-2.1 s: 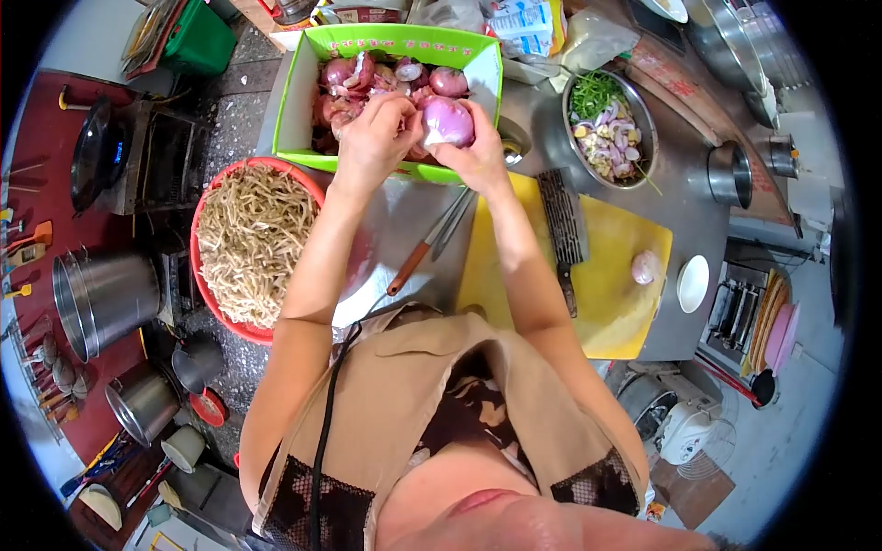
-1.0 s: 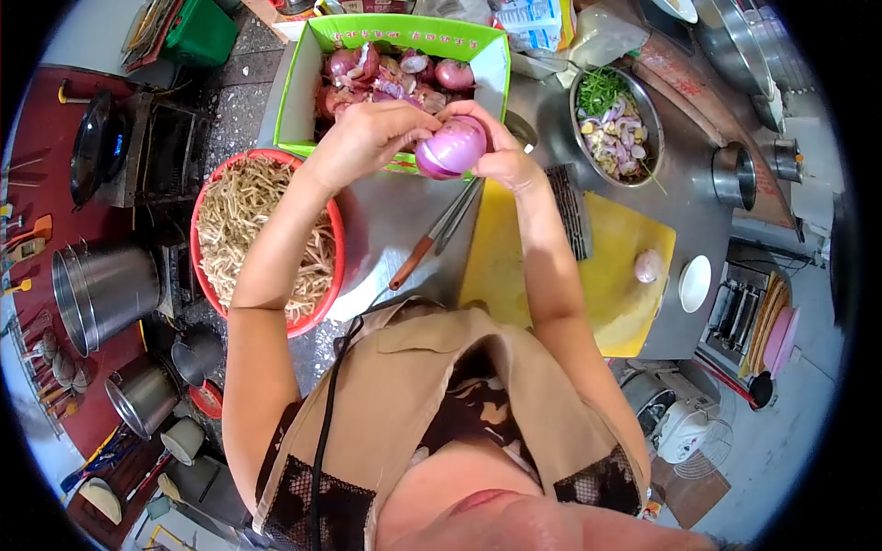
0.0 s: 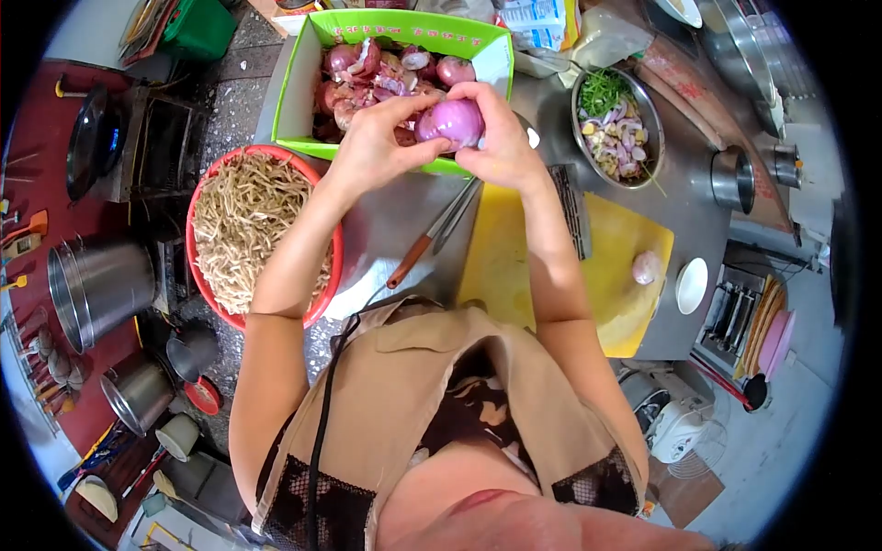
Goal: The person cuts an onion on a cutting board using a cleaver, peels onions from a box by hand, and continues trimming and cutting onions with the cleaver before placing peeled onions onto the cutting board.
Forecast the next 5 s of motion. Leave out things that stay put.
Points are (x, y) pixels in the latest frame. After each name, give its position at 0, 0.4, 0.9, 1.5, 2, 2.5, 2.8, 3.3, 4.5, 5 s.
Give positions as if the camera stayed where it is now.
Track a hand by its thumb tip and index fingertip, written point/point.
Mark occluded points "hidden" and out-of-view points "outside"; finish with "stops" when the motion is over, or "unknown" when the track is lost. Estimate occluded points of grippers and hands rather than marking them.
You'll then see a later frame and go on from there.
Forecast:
peeled purple onion: (451, 124) (447, 136) (462, 113) (467, 103) (482, 108) (476, 107) (474, 102) (577, 164) (612, 287) (612, 287)
pale red onion: (455, 72) (455, 72) (455, 72) (455, 72) (455, 72) (455, 72) (455, 72) (455, 72) (459, 66) (386, 78)
dark steel cleaver: (572, 220) (572, 220) (572, 220) (572, 220) (572, 220) (572, 220) (572, 220) (572, 220) (561, 227) (564, 134)
left hand: (441, 143)/(434, 104) (413, 107)/(416, 102) (397, 106)/(390, 110) (441, 115)/(432, 93) (445, 100)/(442, 91) (395, 63)/(388, 61) (357, 85)/(372, 66) (365, 102)/(370, 76) (462, 86)/(443, 44) (410, 103)/(373, 47)
right hand: (460, 146)/(454, 98) (462, 156)/(456, 108) (462, 143)/(476, 87) (442, 124)/(479, 88) (466, 124)/(499, 93) (478, 125)/(485, 86) (503, 117)/(473, 80) (587, 160)/(543, 157) (552, 296)/(566, 287) (529, 201)/(526, 198)

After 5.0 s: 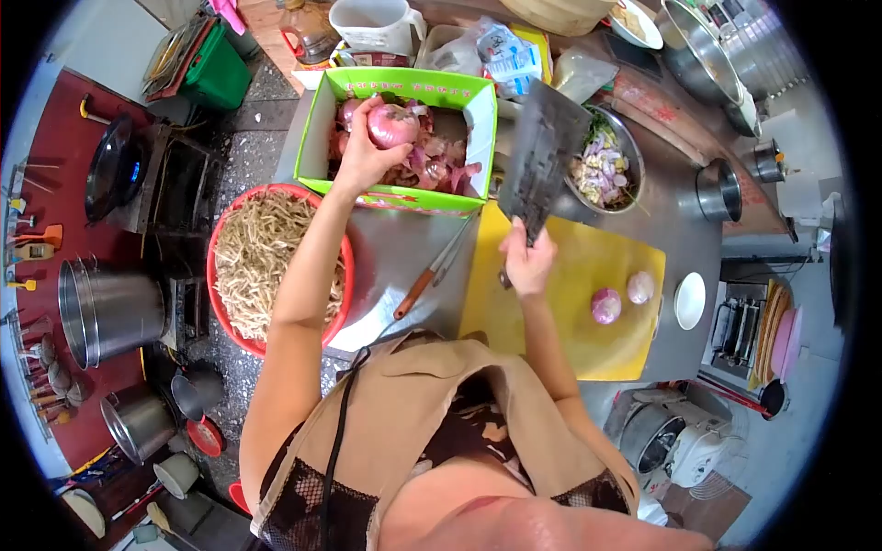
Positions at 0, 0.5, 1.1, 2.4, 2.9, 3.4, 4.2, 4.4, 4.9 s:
pale red onion: (391, 125) (369, 135) (392, 146) (395, 135) (399, 145) (375, 125) (433, 151) (435, 150) (448, 142)
dark steel cleaver: (540, 163) (392, 160) (388, 141) (408, 137) (387, 128) (428, 99) (550, 263) stops
left hand: (411, 144)/(380, 99) (402, 146)/(393, 142) (419, 156)/(408, 145) (385, 113)/(403, 107) (380, 121)/(402, 123) (386, 118)/(400, 108) (414, 118)/(413, 124) (392, 111)/(393, 113) (429, 140)/(429, 129)
right hand: (515, 223)/(513, 221) (452, 213)/(447, 181) (446, 198)/(446, 178) (453, 210)/(455, 178) (434, 197)/(437, 164) (450, 165)/(450, 149) (422, 167)/(437, 127) (427, 156)/(431, 132) (437, 155)/(444, 131)

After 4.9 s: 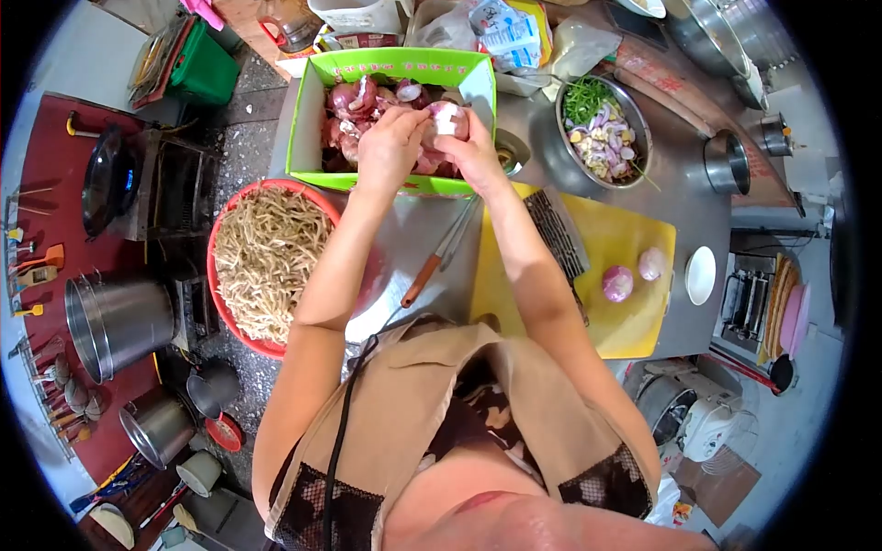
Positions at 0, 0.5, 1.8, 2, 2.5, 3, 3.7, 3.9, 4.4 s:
pale red onion: (445, 124) (444, 134) (433, 147) (428, 149) (432, 123) (438, 135) (443, 126) (446, 122) (442, 133)
left hand: (424, 123)/(424, 112) (382, 100)/(389, 86) (440, 138)/(426, 124) (424, 126)/(421, 122) (433, 145)/(416, 103) (417, 137)/(416, 117) (365, 123)/(370, 107) (414, 130)/(409, 108) (424, 142)/(425, 122)
right hand: (435, 138)/(441, 111) (438, 152)/(441, 114) (425, 158)/(433, 126) (422, 161)/(437, 126) (434, 138)/(446, 117) (427, 151)/(441, 123) (436, 147)/(453, 112) (439, 139)/(454, 113) (427, 146)/(441, 118)

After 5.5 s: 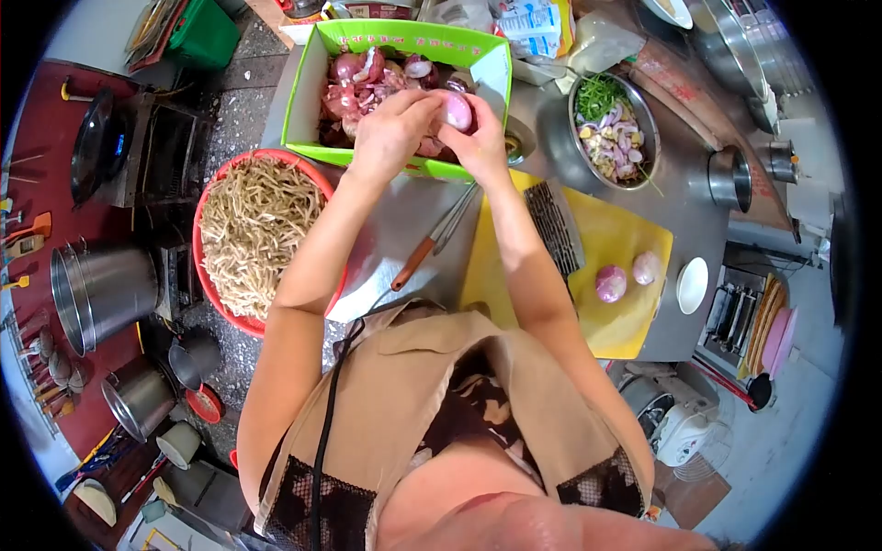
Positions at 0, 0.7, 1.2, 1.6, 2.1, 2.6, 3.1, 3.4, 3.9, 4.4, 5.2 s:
pale red onion: (453, 112) (448, 115) (452, 110) (450, 118) (452, 109) (441, 118) (447, 113) (446, 118) (450, 120) (455, 111) (508, 95)
left hand: (429, 118)/(437, 98) (426, 107)/(425, 98) (423, 110)/(429, 92) (425, 107)/(423, 102) (427, 113)/(428, 98) (405, 85)/(399, 82) (426, 113)/(429, 90) (424, 112)/(430, 98) (393, 83)/(388, 81) (427, 121)/(440, 103) (405, 104)/(411, 82)
right hand: (436, 123)/(455, 97) (434, 127)/(450, 103) (440, 124)/(458, 99) (434, 130)/(456, 101) (439, 126)/(462, 99) (438, 136)/(459, 101) (439, 127)/(456, 99) (439, 130)/(454, 101) (450, 137)/(458, 99) (448, 131)/(461, 94) (533, 106)/(482, 91)

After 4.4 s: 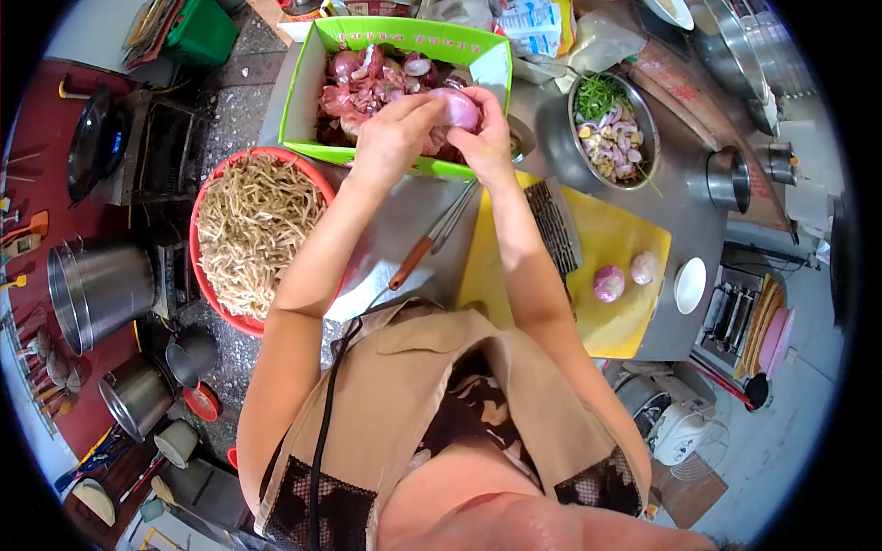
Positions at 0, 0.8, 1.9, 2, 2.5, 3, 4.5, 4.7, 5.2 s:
pale red onion: (455, 110) (508, 94) (479, 100) (480, 102) (474, 103) (486, 104) (618, 233) (625, 244) (621, 250)
left hand: (426, 119)/(440, 102) (404, 102)/(410, 81) (401, 80)/(400, 67) (410, 92)/(410, 78) (451, 107)/(444, 92) (394, 88)/(386, 87) (342, 87)/(342, 72) (323, 57)/(318, 56) (370, 53)/(331, 56)
right hand: (447, 129)/(461, 92) (533, 106)/(482, 90) (500, 112)/(468, 93) (499, 109)/(469, 89) (467, 116)/(474, 83) (505, 107)/(480, 86) (623, 230)/(634, 220) (623, 239)/(638, 231) (553, 281)/(576, 267)

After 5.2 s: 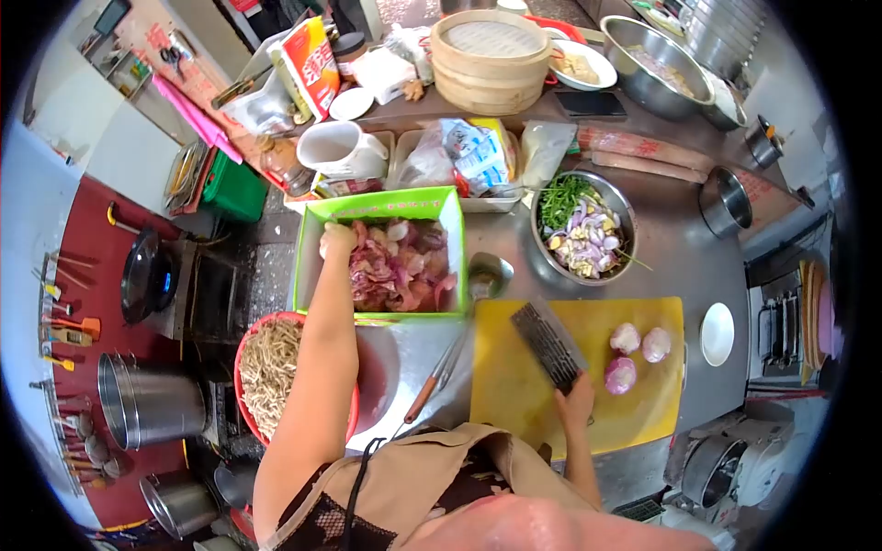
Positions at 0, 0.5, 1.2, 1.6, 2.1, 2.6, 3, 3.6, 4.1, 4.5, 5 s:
dark red onion: (345, 241) (337, 233) (367, 265) (359, 269) (359, 266) (362, 256) (358, 249) (342, 270) (347, 269) (347, 261) (348, 253)
dark steel cleaver: (551, 349) (551, 360) (386, 279) (371, 278) (357, 259) (391, 253) (410, 255) (360, 280) (354, 277) (348, 263) (469, 293)
left hand: (357, 225)/(329, 230) (351, 215)/(331, 210) (390, 275)/(380, 244) (387, 271)/(380, 261) (388, 268)/(356, 238) (367, 263)/(343, 244) (372, 258)/(355, 240) (351, 252)/(364, 248) (363, 261)/(361, 252) (363, 261)/(352, 247) (355, 256)/(337, 243)
right hand: (559, 390)/(580, 370) (558, 407)/(565, 391) (443, 321)/(445, 308) (429, 319)/(431, 303) (405, 296)/(407, 292) (433, 290)/(438, 285) (445, 302)/(451, 299) (425, 317)/(422, 297) (417, 316)/(414, 296) (402, 308)/(404, 293) (505, 341)/(518, 314)

